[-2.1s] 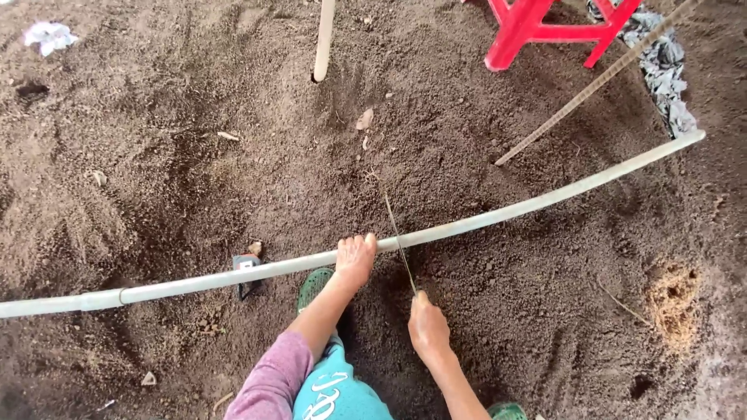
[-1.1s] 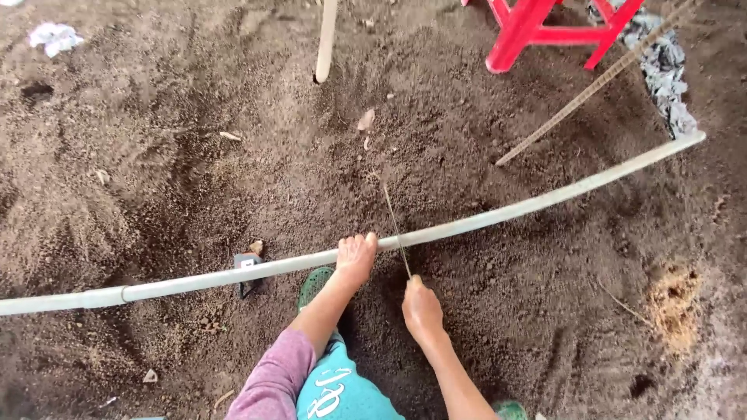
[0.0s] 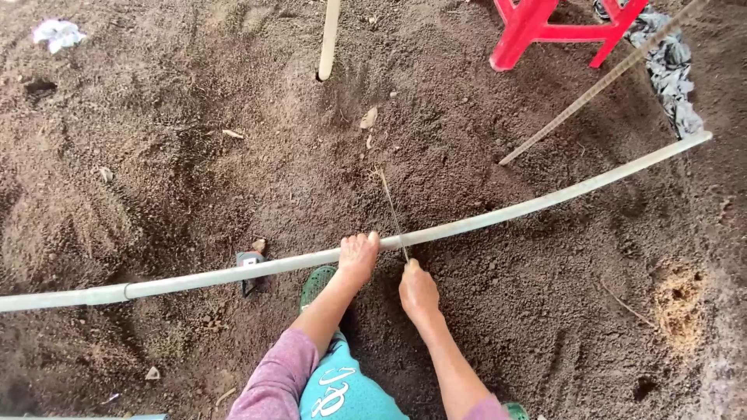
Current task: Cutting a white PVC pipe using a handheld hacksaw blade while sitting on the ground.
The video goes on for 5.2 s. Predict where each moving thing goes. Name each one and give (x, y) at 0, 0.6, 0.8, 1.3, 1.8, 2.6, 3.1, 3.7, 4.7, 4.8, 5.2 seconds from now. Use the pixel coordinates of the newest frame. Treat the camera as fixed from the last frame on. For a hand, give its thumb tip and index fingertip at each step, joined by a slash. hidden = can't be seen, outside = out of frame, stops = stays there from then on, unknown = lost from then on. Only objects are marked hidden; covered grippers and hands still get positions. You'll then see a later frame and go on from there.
thin hacksaw blade: (394, 216) (396, 220) (405, 248) (403, 239) (398, 228) (400, 231) (403, 243) (402, 238) (402, 240) (405, 245) (400, 228)
right hand: (411, 272)/(411, 274) (411, 276)/(411, 279) (418, 301)/(419, 307) (417, 298)/(417, 301) (412, 281)/(412, 285) (414, 284)/(415, 286) (418, 299)/(417, 303) (416, 292)/(417, 292) (418, 296)/(418, 298) (418, 298)/(419, 300) (414, 283)/(414, 283)

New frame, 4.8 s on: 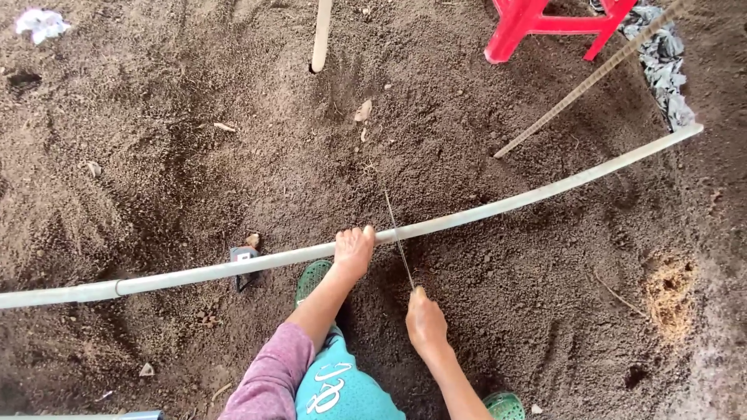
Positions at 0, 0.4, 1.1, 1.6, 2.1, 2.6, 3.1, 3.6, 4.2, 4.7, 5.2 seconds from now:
thin hacksaw blade: (399, 239) (394, 222) (400, 242) (399, 241) (396, 229) (392, 219) (389, 213) (388, 209) (390, 211) (389, 205) (389, 204)
right hand: (413, 293)/(414, 294) (409, 277)/(408, 278) (413, 296)/(414, 292) (413, 295)/(414, 301) (409, 285)/(410, 286) (407, 272)/(408, 275) (404, 268)/(405, 269) (405, 264)/(405, 264) (405, 266)/(406, 266) (405, 259)/(405, 260) (404, 258)/(405, 259)

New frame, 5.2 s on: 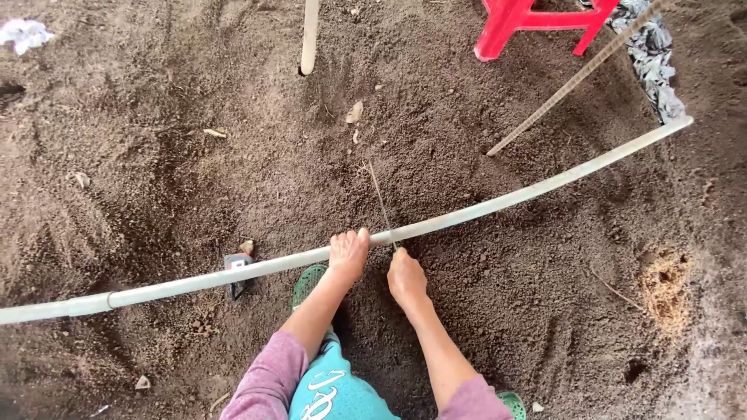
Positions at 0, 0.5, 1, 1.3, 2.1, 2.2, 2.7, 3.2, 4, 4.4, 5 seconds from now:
thin hacksaw blade: (383, 207) (385, 215) (392, 228) (387, 217) (393, 233) (385, 214) (391, 225) (393, 232) (383, 206) (389, 222) (385, 211)
right hand: (399, 261)/(400, 261) (403, 268)/(403, 269) (406, 282)/(407, 282) (402, 271)/(402, 273) (408, 287)/(408, 290) (403, 267)/(403, 268) (405, 278)/(407, 280) (405, 287)/(407, 294) (398, 259)/(398, 263) (402, 276)/(403, 280) (399, 265)/(401, 263)

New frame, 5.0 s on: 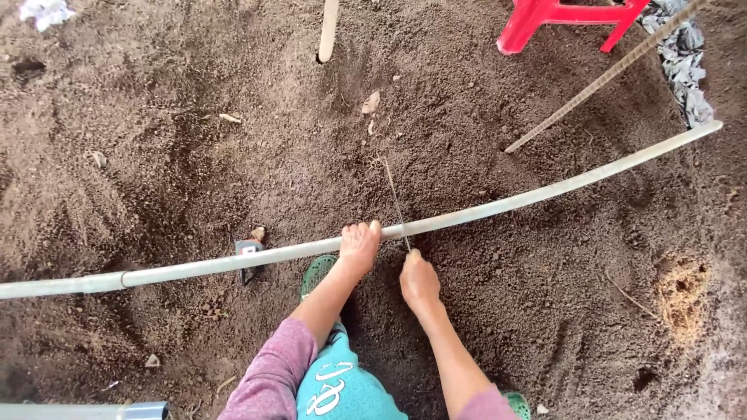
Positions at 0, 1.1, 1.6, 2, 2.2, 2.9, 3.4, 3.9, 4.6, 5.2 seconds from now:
thin hacksaw blade: (398, 207) (398, 201) (398, 205) (407, 232) (397, 203) (404, 231) (402, 223) (400, 218) (405, 232) (398, 210)
right hand: (410, 262)/(411, 260) (411, 257)/(412, 257) (412, 261)/(414, 260) (419, 289)/(422, 287) (411, 259)/(412, 259) (415, 288)/(414, 299) (413, 283)/(413, 290) (413, 277)/(416, 274) (416, 286)/(418, 285) (412, 265)/(414, 264)

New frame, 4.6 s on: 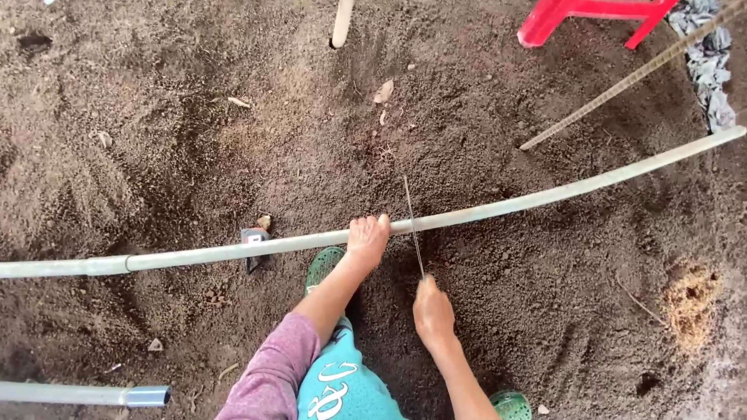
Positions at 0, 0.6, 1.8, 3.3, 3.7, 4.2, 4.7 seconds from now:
thin hacksaw blade: (414, 228) (408, 204) (406, 198) stops
right hand: (423, 284)/(424, 282) (420, 262)/(421, 261) (416, 258)/(417, 256) stops

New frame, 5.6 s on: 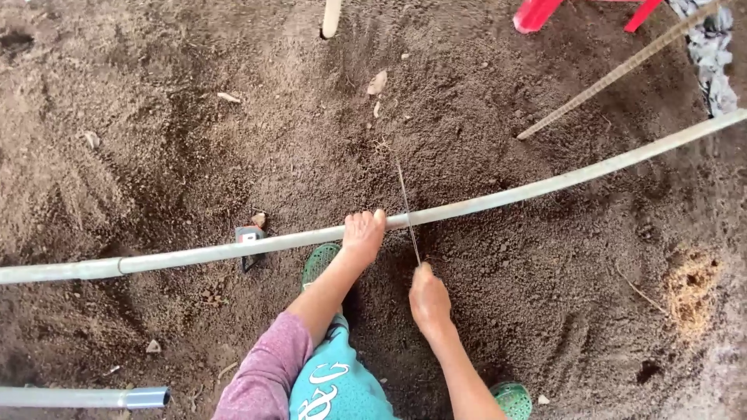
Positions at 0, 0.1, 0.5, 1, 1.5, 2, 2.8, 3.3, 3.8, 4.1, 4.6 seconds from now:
thin hacksaw blade: (409, 215) (403, 197) (410, 215) (409, 217) (410, 223) (408, 223) (401, 200) (402, 194) (403, 200) stops
right hand: (418, 272)/(420, 271) (413, 254)/(416, 252) (422, 279)/(423, 274) (420, 276)/(422, 276) (422, 283)/(424, 276) (419, 282)/(423, 273) (414, 261)/(417, 259) (414, 256)/(418, 249) (417, 263)/(418, 260) stops

